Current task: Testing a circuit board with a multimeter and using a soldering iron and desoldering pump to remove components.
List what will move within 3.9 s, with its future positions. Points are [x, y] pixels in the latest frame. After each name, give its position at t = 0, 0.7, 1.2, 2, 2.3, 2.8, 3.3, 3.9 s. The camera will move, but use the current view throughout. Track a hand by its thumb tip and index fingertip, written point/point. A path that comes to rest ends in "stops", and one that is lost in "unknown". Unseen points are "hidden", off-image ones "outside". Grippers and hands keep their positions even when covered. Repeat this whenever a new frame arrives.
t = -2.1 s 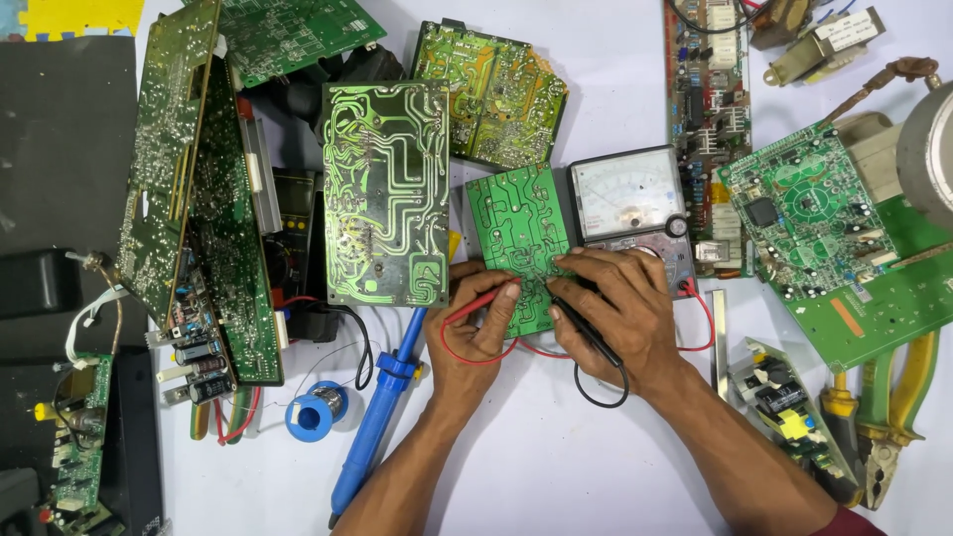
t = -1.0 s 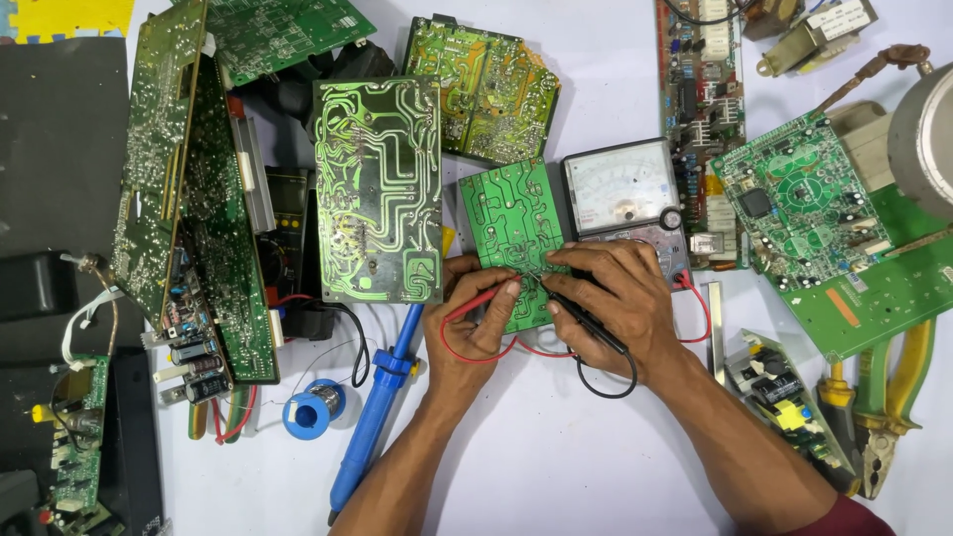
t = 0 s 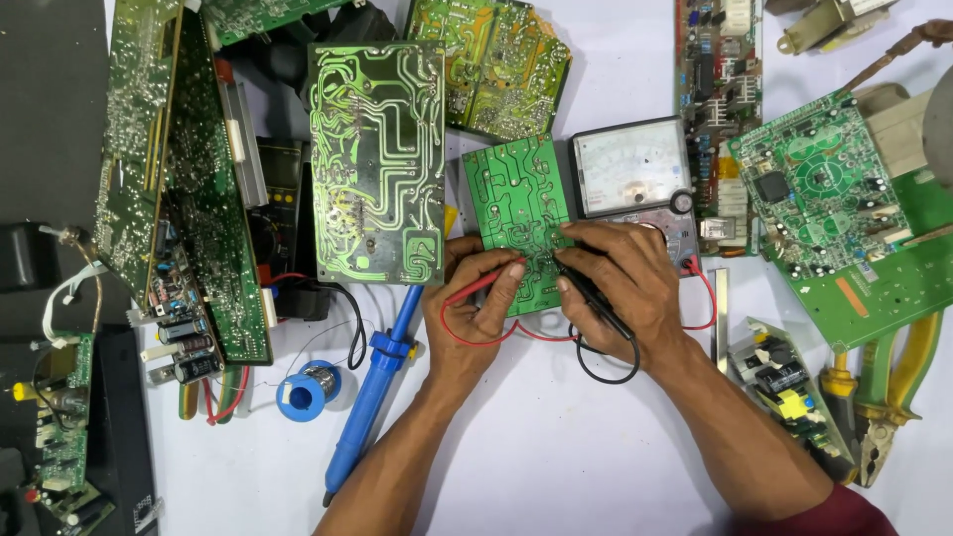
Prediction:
red multimeter probe: [478, 284] [488, 289] [483, 291] [490, 292] [491, 295] [495, 295] [478, 288] [482, 291]
black multimeter probe: [596, 302] [607, 308] stops
left hand: [518, 263]/[515, 254] [532, 274]/[528, 260] [526, 273]/[522, 259] [535, 280]/[531, 263] [535, 280]/[531, 263] [540, 281]/[536, 264] [525, 277]/[522, 268] [528, 274]/[527, 269]
right hand: [560, 278]/[555, 263] [564, 283]/[562, 277] [563, 283]/[561, 278] [569, 284]/[564, 281] [565, 287]/[560, 281] [571, 279]/[571, 273] [562, 287]/[559, 277] [563, 289]/[558, 279]

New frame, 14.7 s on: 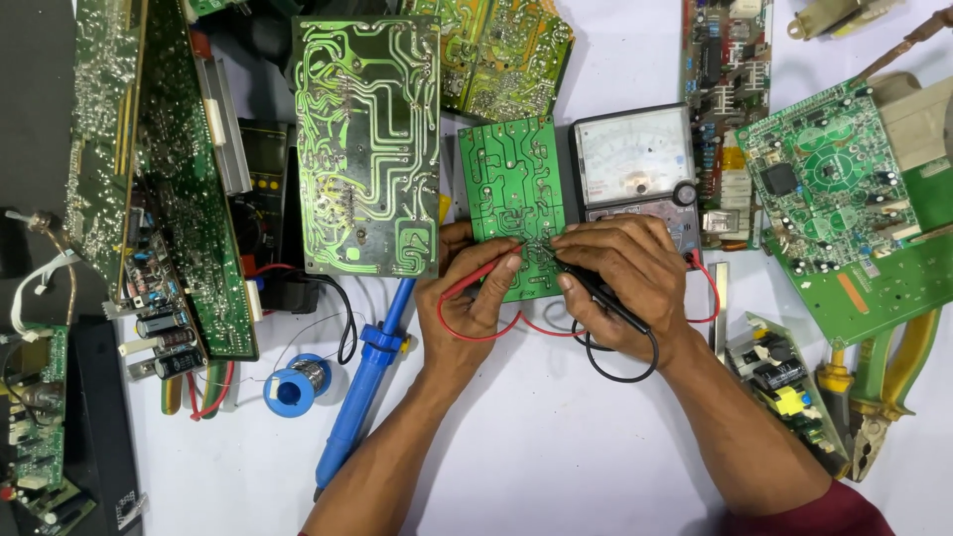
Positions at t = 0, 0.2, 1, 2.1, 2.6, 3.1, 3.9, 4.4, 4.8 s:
red multimeter probe: [475, 275] [478, 278] [483, 280] [489, 269] [493, 272] [495, 274] [495, 272] [484, 277] [485, 280]
left hand: [516, 258]/[517, 245] [519, 261]/[517, 245] [528, 265]/[524, 252] [533, 258]/[526, 241] [535, 254]/[528, 234] [539, 260]/[532, 240] [536, 259]/[529, 234] [533, 266]/[531, 249] [529, 265]/[530, 252]

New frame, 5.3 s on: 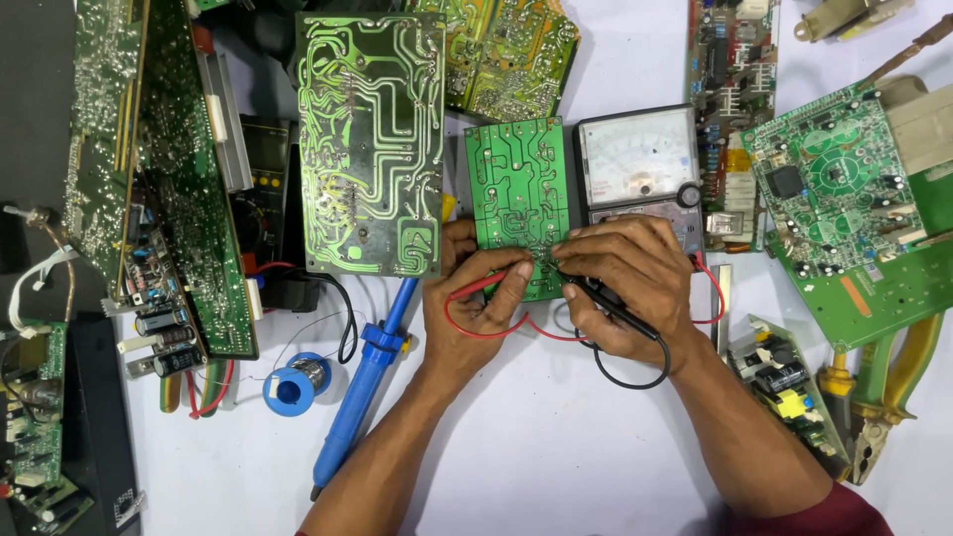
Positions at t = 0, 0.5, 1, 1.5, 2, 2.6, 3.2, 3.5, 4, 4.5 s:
red multimeter probe: [482, 283] [480, 283] [480, 281] [473, 283] [474, 287] [479, 287] [466, 277] [468, 281] [473, 283] [463, 279]
black multimeter probe: [618, 310] [624, 311] [611, 306] [605, 302] [603, 306] [600, 312] [592, 309] [606, 318] [601, 305] [602, 305]
left hand: [528, 263]/[530, 255] [528, 267]/[530, 266] [524, 268]/[525, 262] [522, 269]/[520, 259] [520, 268]/[521, 260] [528, 269]/[527, 259] [510, 259]/[512, 252] [516, 264]/[515, 261] [518, 264]/[517, 259] [509, 260]/[512, 259]

